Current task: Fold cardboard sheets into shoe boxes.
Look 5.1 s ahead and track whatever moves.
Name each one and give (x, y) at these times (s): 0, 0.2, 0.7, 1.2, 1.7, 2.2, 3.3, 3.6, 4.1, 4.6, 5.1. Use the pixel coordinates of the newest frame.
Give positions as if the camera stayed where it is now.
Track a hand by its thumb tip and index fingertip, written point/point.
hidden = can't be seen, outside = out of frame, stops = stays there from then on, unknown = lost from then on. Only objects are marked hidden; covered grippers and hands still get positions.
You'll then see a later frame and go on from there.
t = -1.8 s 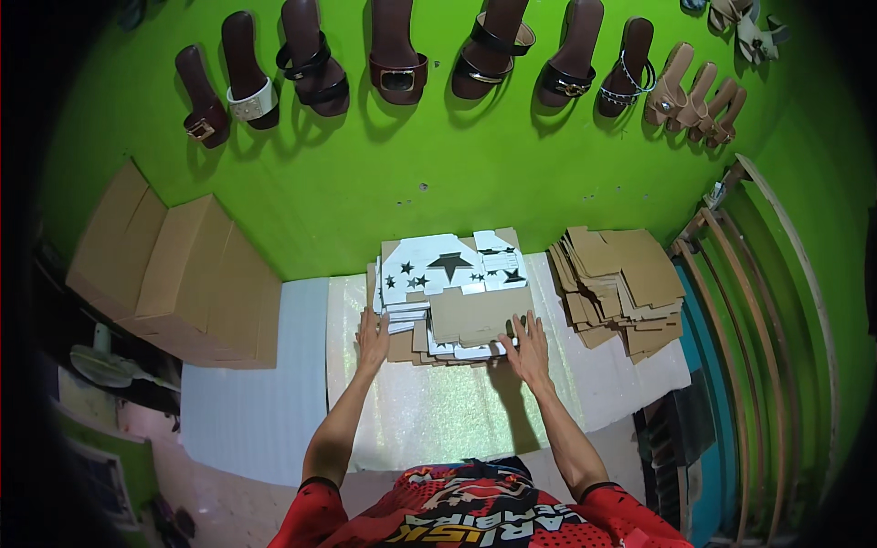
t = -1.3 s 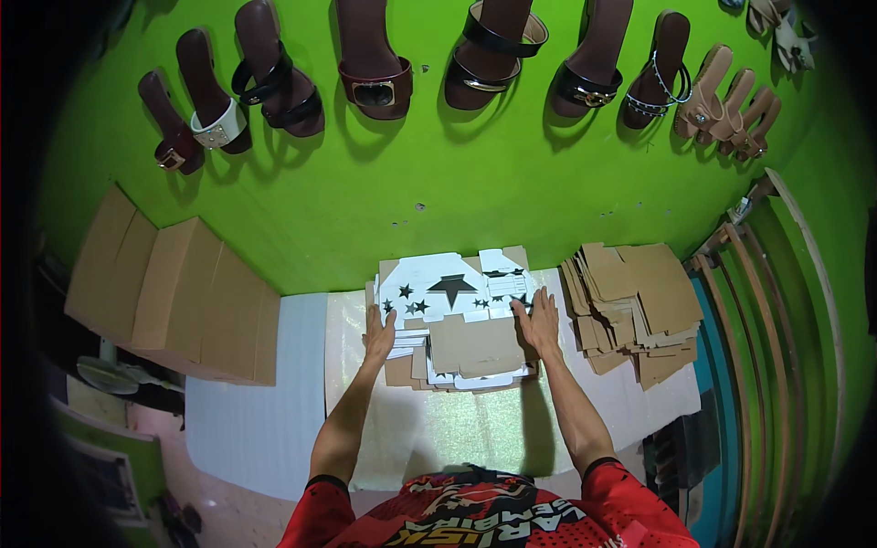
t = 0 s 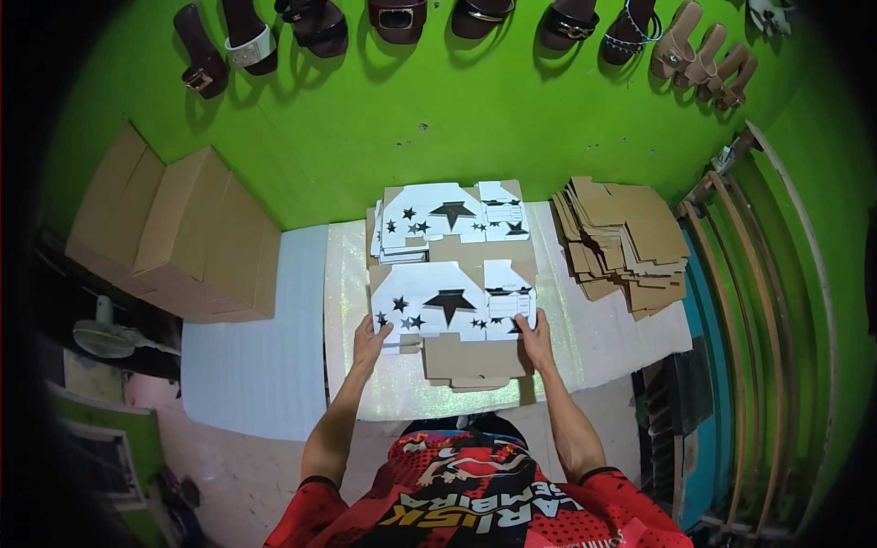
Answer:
white star-patterned cardboard shoe box: (452, 315) (457, 273) (467, 228) (467, 232) (476, 226) (467, 258) (455, 335) (430, 326) (434, 371) (408, 369) (405, 371)
bunch of flat star-patterned cardboard sheets: (451, 322) (453, 290) (452, 245) stops
left hand: (392, 325)/(380, 309) (392, 287)/(381, 273) (379, 264)/(348, 259) (442, 288)/(425, 261) (413, 266)/(407, 251) (398, 259)/(384, 247) (424, 342)/(375, 325) (383, 358)/(357, 336) (394, 398)/(380, 379) (359, 368)/(341, 340) (416, 406)/(363, 365)
right hand: (517, 313)/(522, 308) (529, 269)/(533, 263) (495, 242)/(519, 216) (455, 259)/(463, 216) (465, 236)/(464, 217) (465, 271)/(462, 251) (456, 321)/(450, 305) (456, 344)/(448, 333) (476, 403)/(474, 392) (452, 343)/(452, 333) (416, 417)/(416, 406)

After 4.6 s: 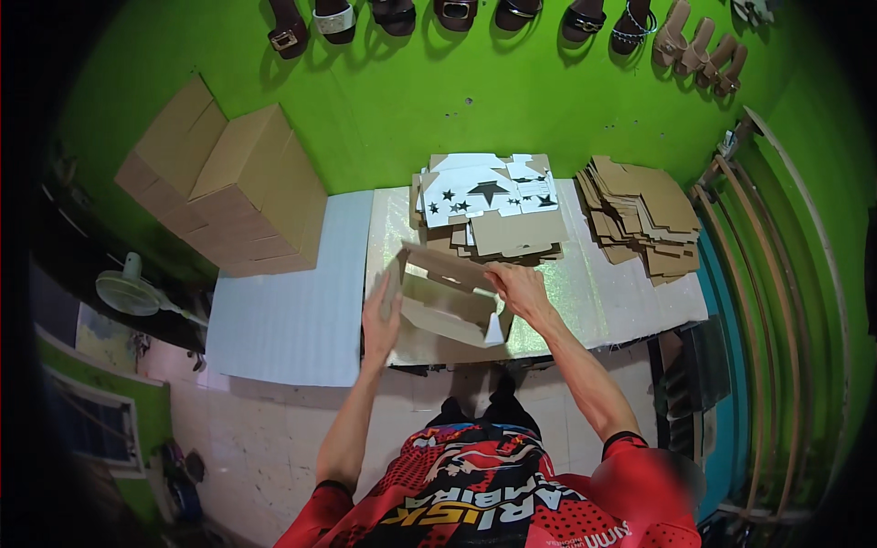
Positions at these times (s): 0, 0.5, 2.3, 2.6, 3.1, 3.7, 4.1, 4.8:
white star-patterned cardboard shoe box: (448, 297) (442, 309) (436, 330) (448, 332) (444, 324) (443, 319) (447, 324) (449, 326)
left hand: (402, 296)/(387, 271) (451, 341)/(403, 303) (377, 311)/(370, 315) (382, 326)/(373, 330) (404, 334)/(395, 308) (417, 311)/(408, 291) (424, 320)/(424, 303) (441, 366)/(435, 330)
right hand: (489, 276)/(489, 269) (448, 361)/(448, 353) (479, 320)/(494, 290) (504, 315)/(513, 299) (483, 307)/(488, 283) (456, 309)/(453, 291) (472, 308)/(463, 294) (483, 364)/(483, 345)

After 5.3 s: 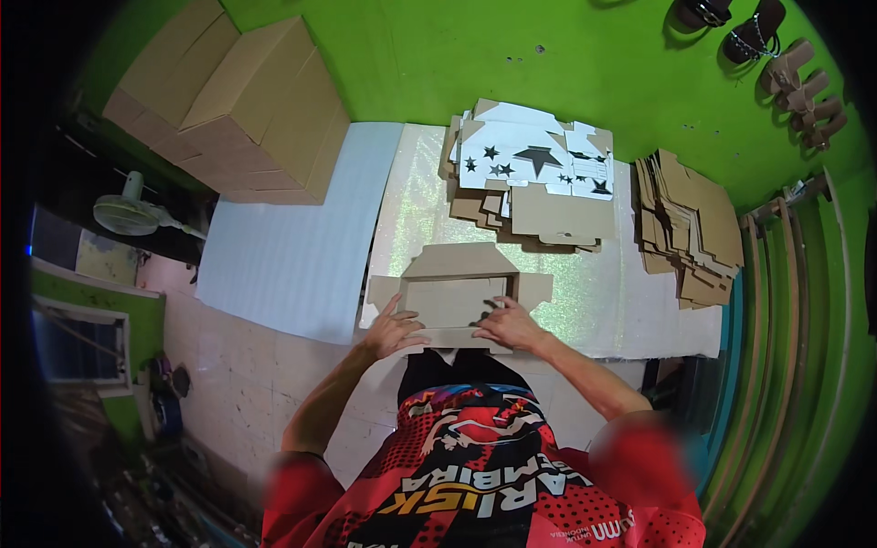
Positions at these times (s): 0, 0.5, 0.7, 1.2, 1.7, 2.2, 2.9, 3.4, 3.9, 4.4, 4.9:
white star-patterned cardboard shoe box: (459, 297) (461, 297) (462, 299) (453, 295) (453, 293) (453, 288) (451, 283) (452, 283) (448, 282) (446, 281) (456, 280)
left hand: (425, 347)/(422, 330) (448, 312)/(436, 272) (447, 307)/(433, 267) (385, 292)/(389, 265) (389, 335)/(393, 313) (402, 303)/(380, 270) (443, 329)/(447, 296) (444, 329)/(449, 297) (443, 319)/(450, 291) (386, 287)/(369, 274) (425, 315)/(420, 276)
right hand: (474, 339)/(482, 328) (458, 318)/(470, 269) (473, 311)/(494, 267) (528, 313)/(525, 285) (505, 347)/(508, 328) (501, 312)/(551, 294) (491, 315)/(515, 292) (492, 297)/(501, 289) (493, 295)/(504, 288) (450, 325)/(456, 288) (451, 320)/(454, 290)

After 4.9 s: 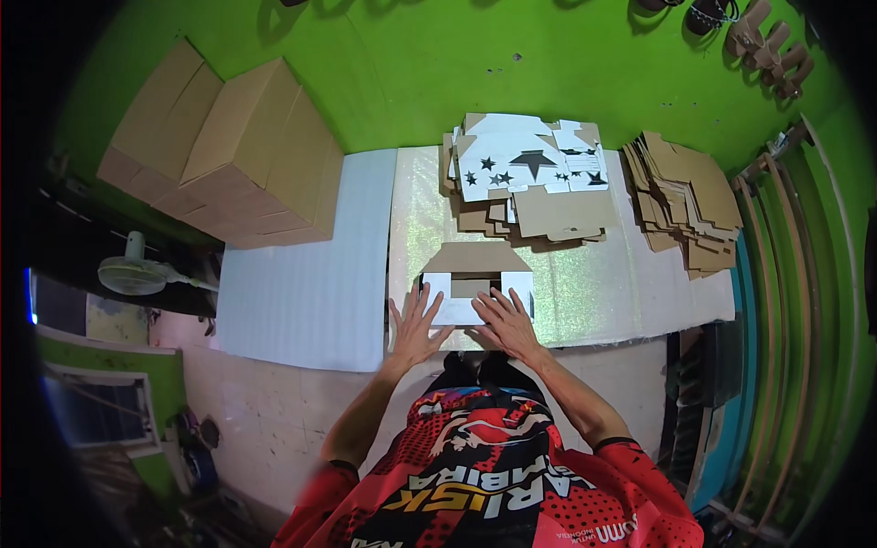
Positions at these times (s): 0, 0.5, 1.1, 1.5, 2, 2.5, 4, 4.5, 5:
left hand: (451, 329)/(440, 293) (451, 335)/(438, 291) (432, 293)/(422, 255) (425, 291)/(427, 268) (453, 300)/(452, 272) (466, 313)/(465, 281) (478, 327)/(482, 302) (477, 326)/(478, 305) (421, 272)/(419, 281)
right hand: (477, 329)/(475, 300) (478, 330)/(474, 303) (517, 285)/(526, 251) (525, 283)/(524, 268) (490, 297)/(494, 268) (492, 289)/(500, 264) (470, 286)/(474, 257) (473, 308)/(473, 270) (529, 267)/(542, 269)

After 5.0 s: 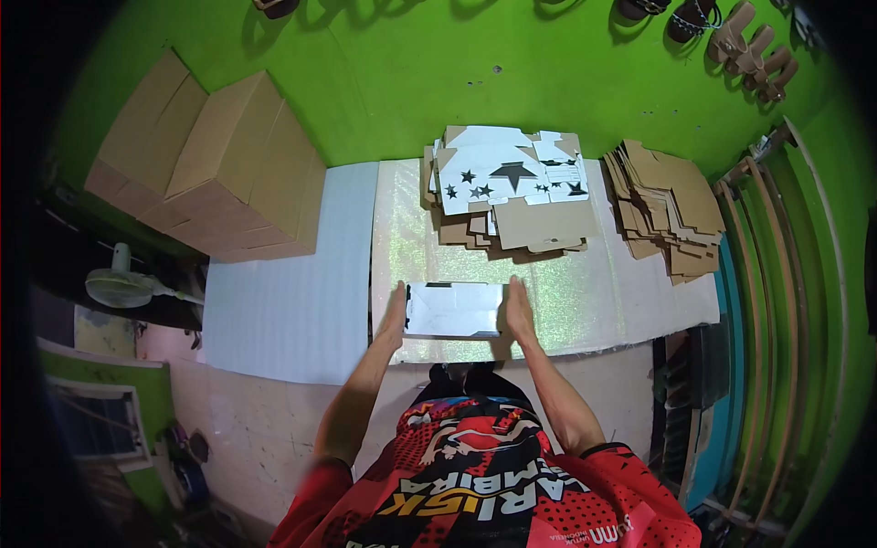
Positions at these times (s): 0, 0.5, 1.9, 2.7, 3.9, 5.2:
left hand: (406, 286)/(404, 294) (392, 314)/(385, 296) (403, 328)/(396, 318) (408, 344)/(386, 327) (398, 320)/(395, 287) (426, 355)/(414, 324)
right hand: (511, 280)/(526, 282) (516, 313)/(525, 291) (502, 322)/(510, 308) (466, 359)/(458, 346) (504, 296)/(503, 281) (475, 352)/(468, 318)

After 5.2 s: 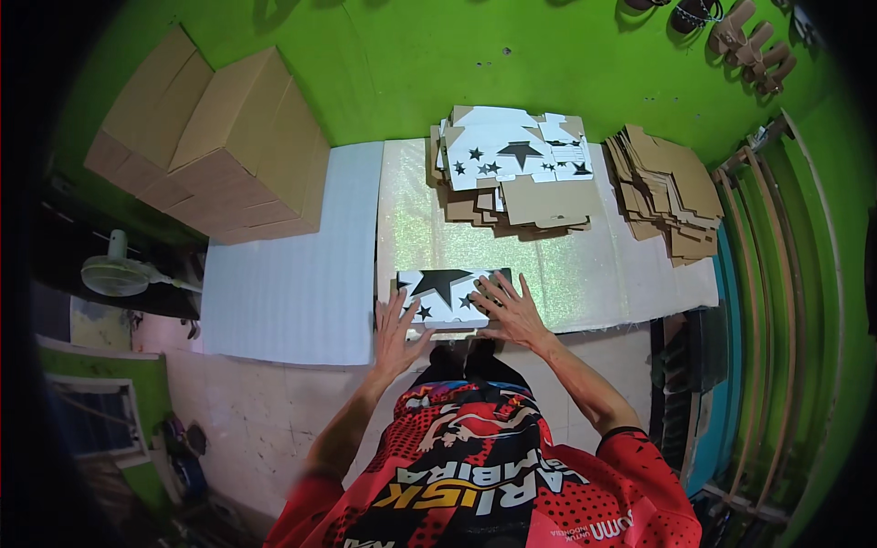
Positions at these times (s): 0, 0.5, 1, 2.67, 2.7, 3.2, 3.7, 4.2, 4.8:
white star-patterned cardboard shoe box: (454, 299) (451, 296) (454, 298) (454, 300) (454, 300) (455, 303) (444, 294) (441, 296) (351, 207)
left hand: (431, 331)/(420, 299) (446, 340)/(448, 320) (447, 347)/(451, 335) (446, 304)/(446, 291) (446, 304)/(445, 292) (450, 302)/(445, 284) (428, 308)/(428, 298) (454, 360)/(439, 315) (357, 277)/(337, 244)
right hand: (482, 328)/(475, 293) (482, 318)/(476, 289) (482, 326)/(473, 295) (465, 306)/(465, 291) (466, 306)/(466, 291) (465, 303)/(476, 290) (464, 351)/(466, 337) (476, 349)/(465, 321) (391, 289)/(390, 249)

